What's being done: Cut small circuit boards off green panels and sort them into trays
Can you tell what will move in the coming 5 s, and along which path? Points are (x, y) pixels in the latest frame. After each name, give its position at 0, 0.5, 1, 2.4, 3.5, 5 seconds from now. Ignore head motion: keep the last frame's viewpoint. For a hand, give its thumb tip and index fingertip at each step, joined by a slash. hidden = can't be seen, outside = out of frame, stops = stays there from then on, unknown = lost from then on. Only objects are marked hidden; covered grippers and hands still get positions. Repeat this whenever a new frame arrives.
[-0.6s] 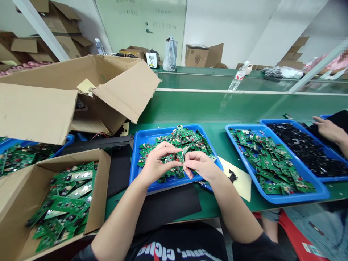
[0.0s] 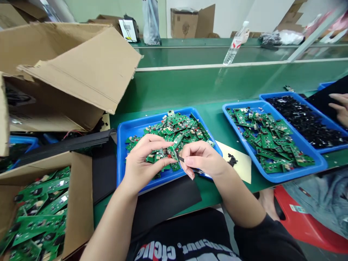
small green circuit board: (176, 157) (177, 155) (181, 159) (177, 154) (178, 155) (173, 166)
thin black adhesive strip: (182, 159) (190, 153) (195, 147) (192, 164) hidden hidden
left hand: (175, 162)/(174, 145) (177, 161)/(178, 145) (181, 164)/(184, 151) (175, 156)/(177, 143) (178, 162)/(179, 145) (177, 162)/(182, 140)
right hand: (183, 163)/(187, 168) (193, 153)/(194, 162) (196, 144)/(197, 154) (180, 153)/(190, 169) (182, 160)/(192, 174) (179, 155)/(185, 161)

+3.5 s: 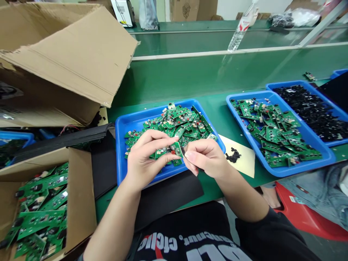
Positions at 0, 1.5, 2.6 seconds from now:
small green circuit board: (179, 151) (174, 162) (179, 162)
right hand: (184, 157)/(194, 171) (180, 151)/(186, 157) (186, 151)/(185, 157)

